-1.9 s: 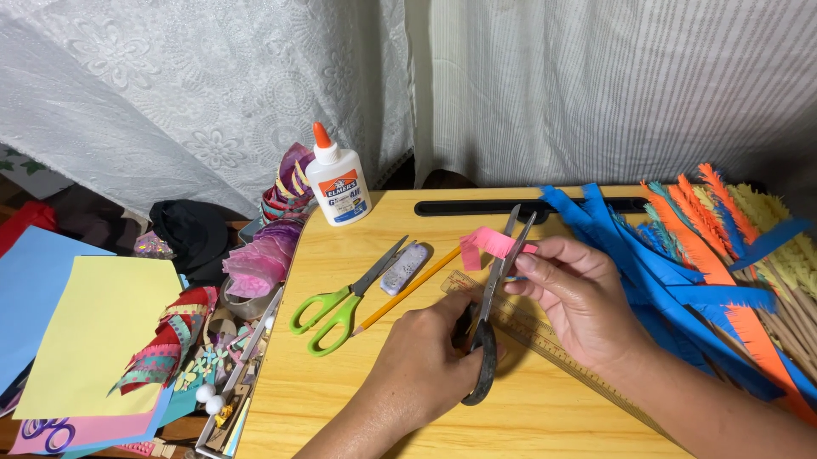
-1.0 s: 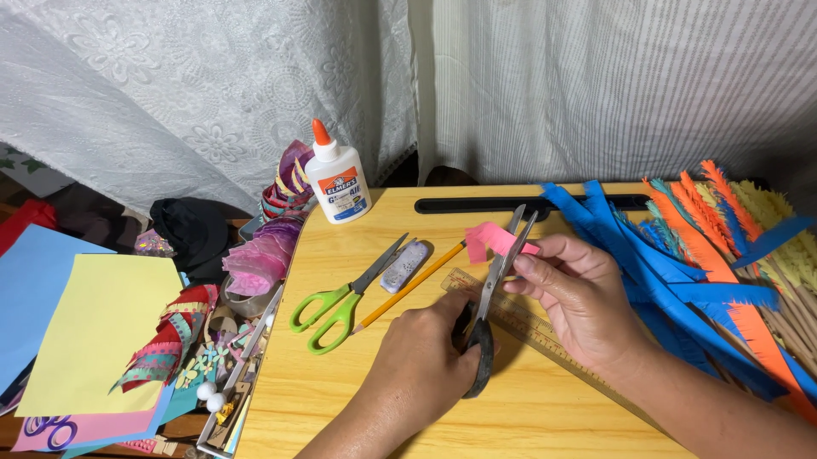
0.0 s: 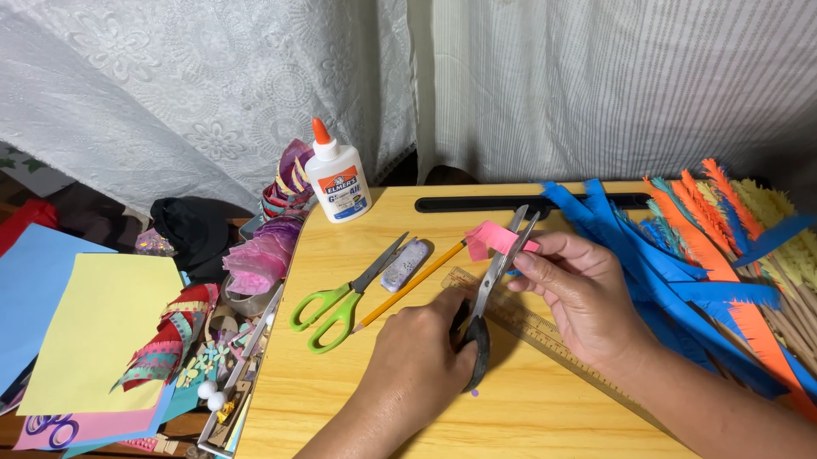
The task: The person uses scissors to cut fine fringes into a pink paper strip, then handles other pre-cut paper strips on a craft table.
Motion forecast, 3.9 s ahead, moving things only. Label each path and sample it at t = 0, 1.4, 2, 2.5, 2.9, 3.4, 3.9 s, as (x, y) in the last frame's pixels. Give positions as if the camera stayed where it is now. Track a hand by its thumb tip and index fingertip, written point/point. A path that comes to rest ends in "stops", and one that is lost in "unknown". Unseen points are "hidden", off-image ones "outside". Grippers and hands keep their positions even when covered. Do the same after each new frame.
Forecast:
left hand: (468, 343)/(477, 297) (470, 345)/(490, 302) (467, 345)/(487, 297) (461, 344)/(476, 291) (463, 346)/(474, 294) (468, 343)/(479, 306) (475, 348)/(485, 318)

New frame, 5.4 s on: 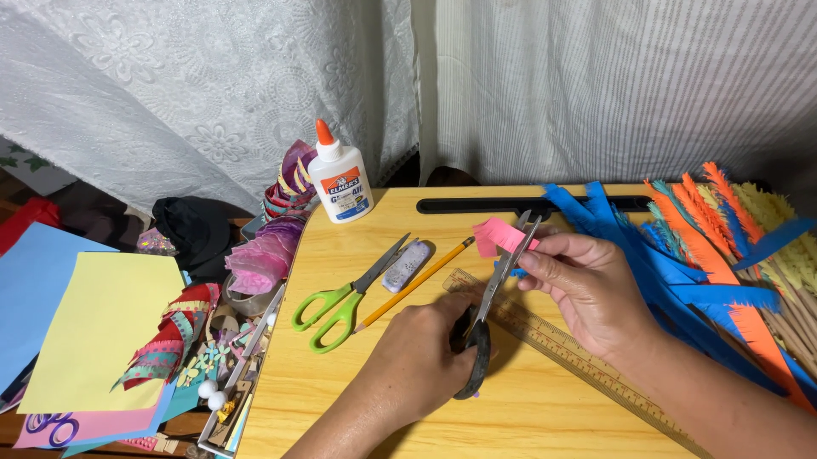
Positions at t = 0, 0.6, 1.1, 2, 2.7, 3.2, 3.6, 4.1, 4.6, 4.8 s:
black-handled scissors: (481, 315) (479, 311) (480, 316) (483, 317) (464, 326) (468, 322) stops
pink paper strip: (502, 235) (500, 233) (499, 234) (498, 234) (504, 264) (507, 253) stops
left hand: (486, 349)/(494, 289) (464, 348)/(480, 296) (470, 348)/(484, 306) (488, 352)/(504, 298) (433, 361)/(442, 356) (435, 359)/(437, 340) (435, 354)/(428, 345) stops
right hand: (528, 264)/(533, 254) (526, 261)/(527, 253) (525, 265)/(529, 254) (526, 266)/(530, 253) (553, 284)/(516, 229) (530, 292)/(507, 270) (531, 289)/(508, 266) (529, 290)/(503, 271) stops

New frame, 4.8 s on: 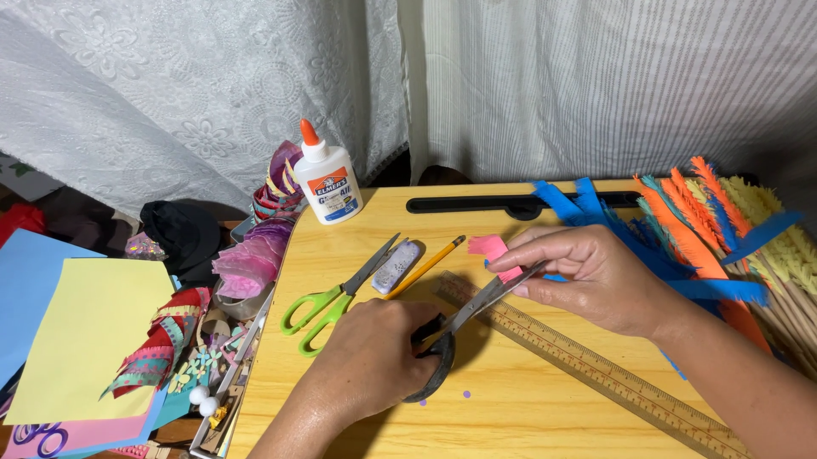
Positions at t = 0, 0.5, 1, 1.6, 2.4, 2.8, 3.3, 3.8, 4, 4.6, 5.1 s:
left hand: (423, 357)/(422, 351) (419, 359)/(418, 351) (419, 361)/(453, 315) (425, 352)/(436, 309) (422, 355)/(448, 307) (421, 348)/(451, 314) (421, 350)/(444, 298) (420, 349)/(445, 307) (417, 349)/(440, 295) (419, 348)/(442, 299) (419, 347)/(439, 303)

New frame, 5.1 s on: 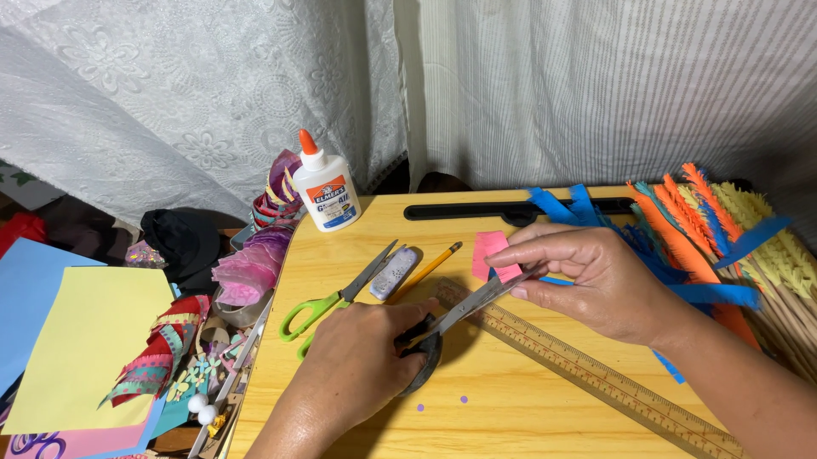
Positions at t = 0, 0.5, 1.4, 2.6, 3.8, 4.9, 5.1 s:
black-handled scissors: (447, 321) (444, 322) (442, 323) (442, 324) (447, 330) (438, 328) (417, 309)
pink paper strip: (494, 249) (495, 248) (494, 250) (493, 249) (489, 255) (491, 247) (503, 229)
left hand: (416, 352)/(435, 309) (411, 354)/(431, 299) (407, 354)/(430, 301) (408, 356)/(427, 296) (410, 361)/(440, 319) (404, 362)/(424, 300) (385, 348)/(397, 309)
right hand: (513, 292)/(491, 264) (514, 291)/(492, 263) (513, 296)/(490, 266) (519, 294)/(492, 262) (512, 304)/(486, 272) (516, 295)/(491, 262) (534, 270)/(500, 236)

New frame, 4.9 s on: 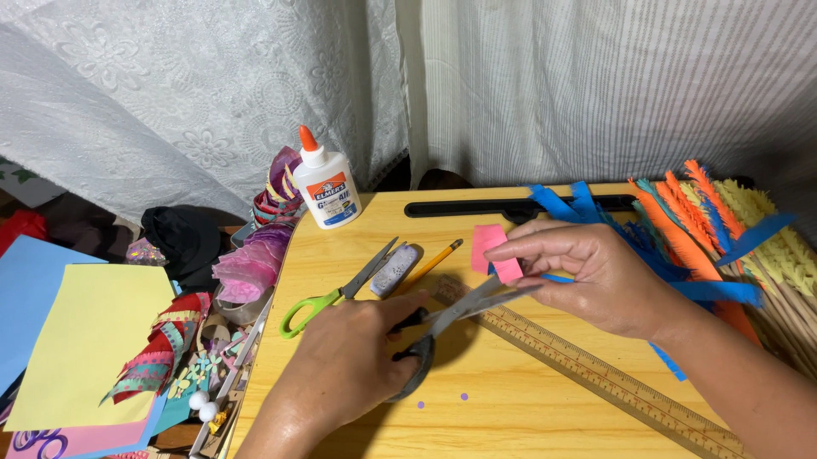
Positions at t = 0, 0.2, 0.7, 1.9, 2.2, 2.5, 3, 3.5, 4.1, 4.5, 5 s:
black-handled scissors: (439, 324) (418, 305) (475, 312) (480, 318) (480, 318) (479, 317) (477, 319) (459, 307) (347, 249) (339, 259) (338, 261)
pink paper strip: (493, 244) (505, 226) (521, 211) (509, 219) (506, 222) (506, 222) (508, 222) (521, 209) (481, 273) (488, 305) (487, 325)
left hand: (405, 358)/(425, 297) (386, 344)/(399, 306) (470, 348)/(465, 322) (476, 353)/(470, 320) (477, 353)/(475, 313) (472, 354)/(471, 319) (486, 352)/(468, 331) (476, 334)/(457, 321) (338, 284)/(319, 279) (328, 283)/(320, 274) (333, 284)/(331, 270)
right hand: (518, 291)/(493, 258) (536, 266)/(501, 232) (527, 247)/(520, 213) (519, 260)/(530, 239) (520, 258)/(529, 240) (518, 260)/(530, 240) (516, 259)/(528, 238) (515, 255)/(521, 204) (485, 302)/(469, 253) (523, 270)/(514, 287) (513, 277)/(523, 302)

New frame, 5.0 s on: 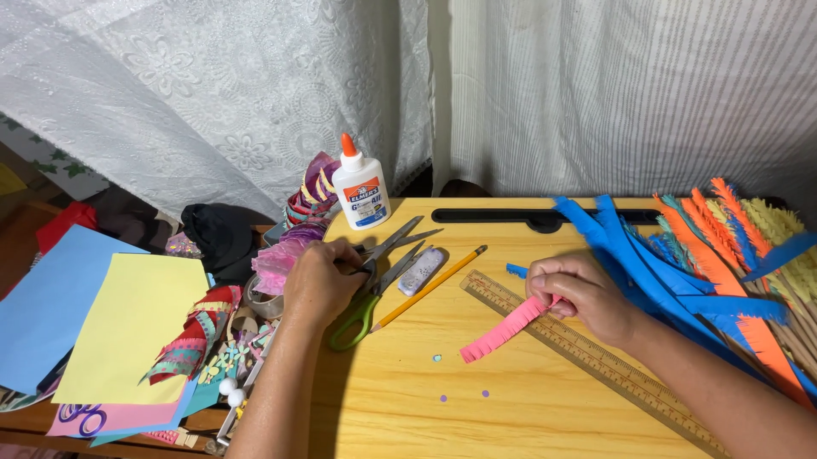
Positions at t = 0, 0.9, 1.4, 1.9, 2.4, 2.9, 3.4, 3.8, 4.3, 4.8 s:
pink paper strip: (508, 328) (501, 310) (496, 312) (497, 308) (499, 306) (498, 317) (477, 323) (482, 326) (482, 331) (497, 322)
left hand: (362, 281)/(360, 269) (479, 314)/(486, 290) (472, 317)/(474, 317) (458, 311)/(464, 309) (453, 314)/(458, 304) (484, 326)/(486, 317) (497, 336)/(479, 321) (498, 341)/(479, 321) (499, 345)/(483, 324) (491, 332)/(478, 323)
right hand: (534, 282)/(544, 307) (513, 319)/(503, 302) (520, 321)/(512, 301) (521, 320)/(511, 296) (525, 333)/(514, 286) (510, 324)/(500, 308) (499, 328)/(485, 330) (499, 334)/(485, 331) (503, 332)/(494, 339) (554, 242)/(537, 228)

